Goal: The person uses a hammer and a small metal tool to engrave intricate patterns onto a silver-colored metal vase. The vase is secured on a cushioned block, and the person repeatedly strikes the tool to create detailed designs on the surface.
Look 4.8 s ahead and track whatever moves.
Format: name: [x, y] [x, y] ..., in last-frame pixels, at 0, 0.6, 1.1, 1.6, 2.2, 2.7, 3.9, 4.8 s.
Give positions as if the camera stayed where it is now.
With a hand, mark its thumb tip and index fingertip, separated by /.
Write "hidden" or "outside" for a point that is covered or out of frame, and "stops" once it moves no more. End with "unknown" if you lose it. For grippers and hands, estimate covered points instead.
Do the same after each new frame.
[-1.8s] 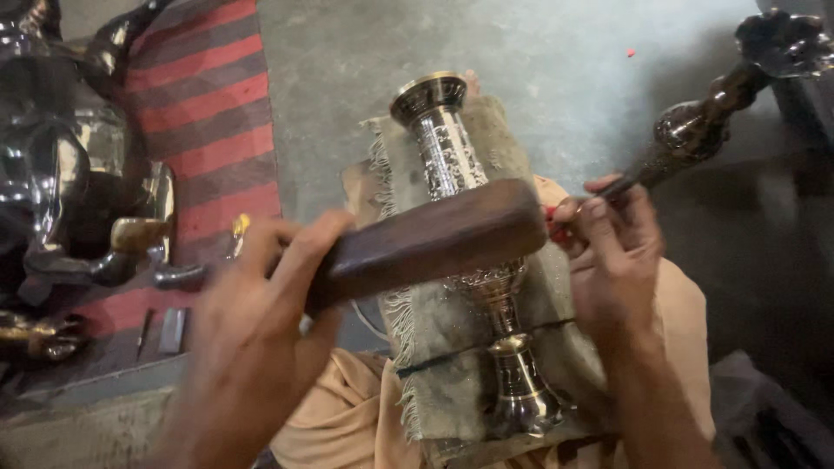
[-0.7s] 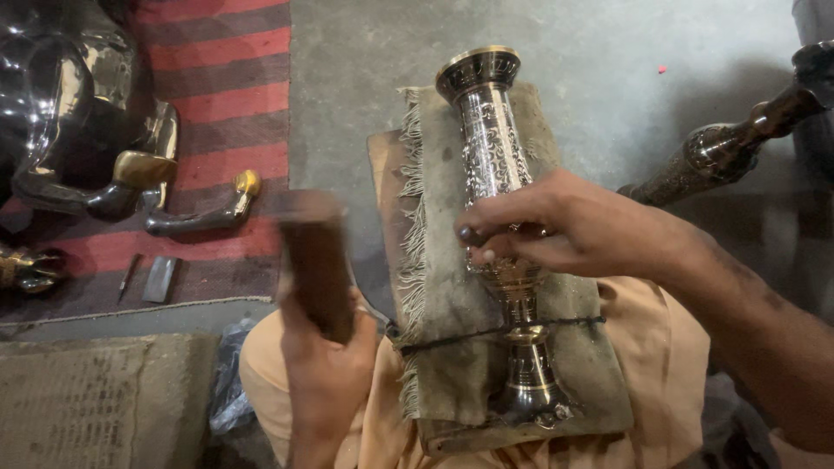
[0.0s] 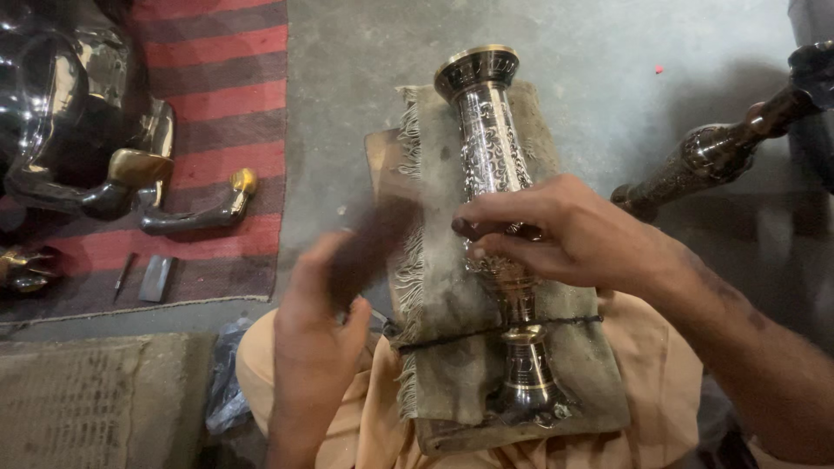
dark wooden mallet stick: [354, 263] [345, 252] [362, 261] [334, 257] [337, 253] [352, 249] [391, 243] [376, 247]
small metal chisel with red tip: [467, 232] [468, 231] [475, 232] [471, 236] [498, 229] [499, 236] [505, 228] [518, 223]
left hand: [360, 304]/[338, 245] [361, 292]/[321, 230] [346, 298]/[344, 236] [348, 288]/[313, 224] [376, 300]/[349, 260] [368, 282]/[324, 212] [365, 267]/[371, 203] [368, 286]/[351, 221]
right hand: [486, 249]/[458, 227] [486, 247]/[460, 221] [493, 249]/[483, 241] [485, 249]/[453, 222] [516, 243]/[483, 222] [522, 244]/[491, 233] [521, 239]/[494, 222] [536, 235]/[511, 221]

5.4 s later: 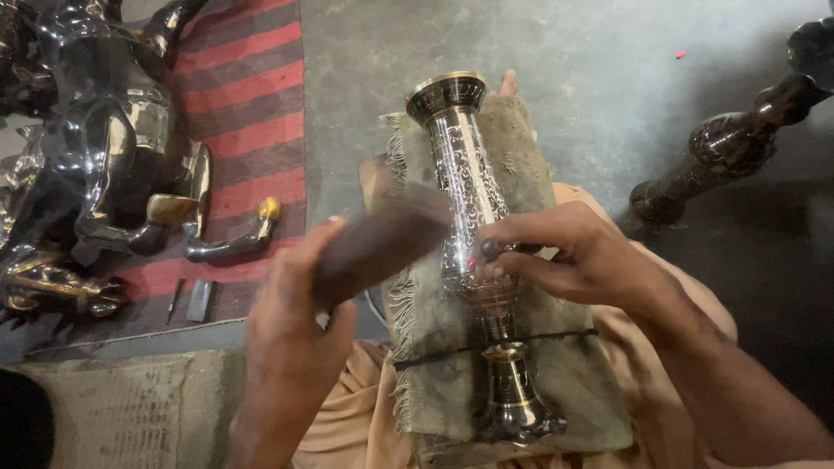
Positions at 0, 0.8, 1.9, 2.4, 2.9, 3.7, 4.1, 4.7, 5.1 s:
dark wooden mallet stick: [352, 261] [338, 248] [373, 253] [365, 253] [349, 258] [347, 351] [347, 351] [351, 349] [339, 332]
small metal chisel with red tip: [483, 254] [481, 245] [489, 251] [488, 252] [511, 231] [581, 185] [574, 237] [409, 264] [413, 274]
left hand: [340, 296]/[328, 224] [334, 297]/[307, 217] [330, 272]/[347, 214] [352, 277]/[335, 206] [322, 307]/[324, 241] [572, 451]/[572, 425] [530, 442]/[531, 437] [351, 370]/[340, 329] [363, 366]/[338, 339]
right hand: [499, 266]/[474, 245] [496, 264]/[478, 246] [496, 262]/[480, 252] [499, 260]/[479, 245] [518, 242]/[512, 249] [573, 192]/[582, 176] [582, 241]/[567, 212] [419, 285]/[395, 256] [429, 288]/[402, 263]

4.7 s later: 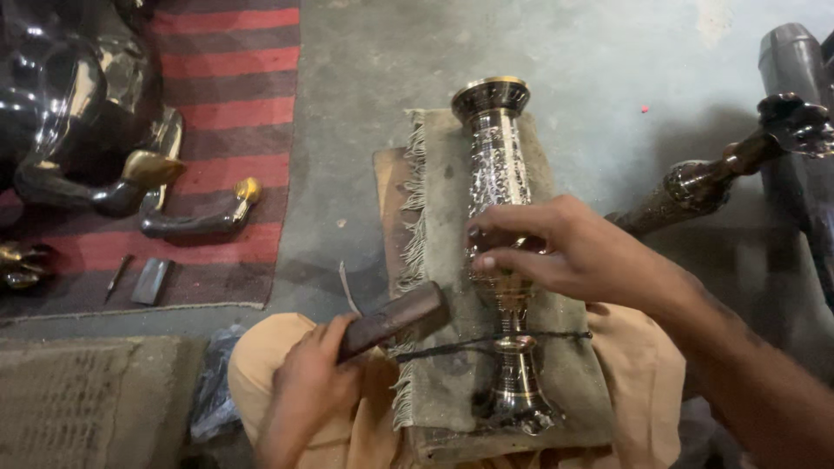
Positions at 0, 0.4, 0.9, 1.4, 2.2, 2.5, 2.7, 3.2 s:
dark wooden mallet stick: [367, 334] [365, 312] [357, 295] [347, 283] [363, 282] [355, 271] [365, 266] [344, 260]
small metal chisel with red tip: [474, 242] [469, 255] [467, 257] [469, 240] stops
left hand: [363, 356]/[355, 313] [386, 349]/[358, 321] [355, 329]/[331, 264] [351, 328]/[321, 254] [349, 300]/[347, 251] [351, 303]/[333, 239] [358, 306]/[340, 238] [361, 301]/[322, 234]
right hand: [484, 263]/[458, 234] [484, 269]/[458, 243] [480, 273]/[452, 256] [477, 260]/[461, 228] [482, 260]/[468, 245] [485, 263]/[464, 232] [484, 258]/[464, 239] [486, 260]/[461, 226]

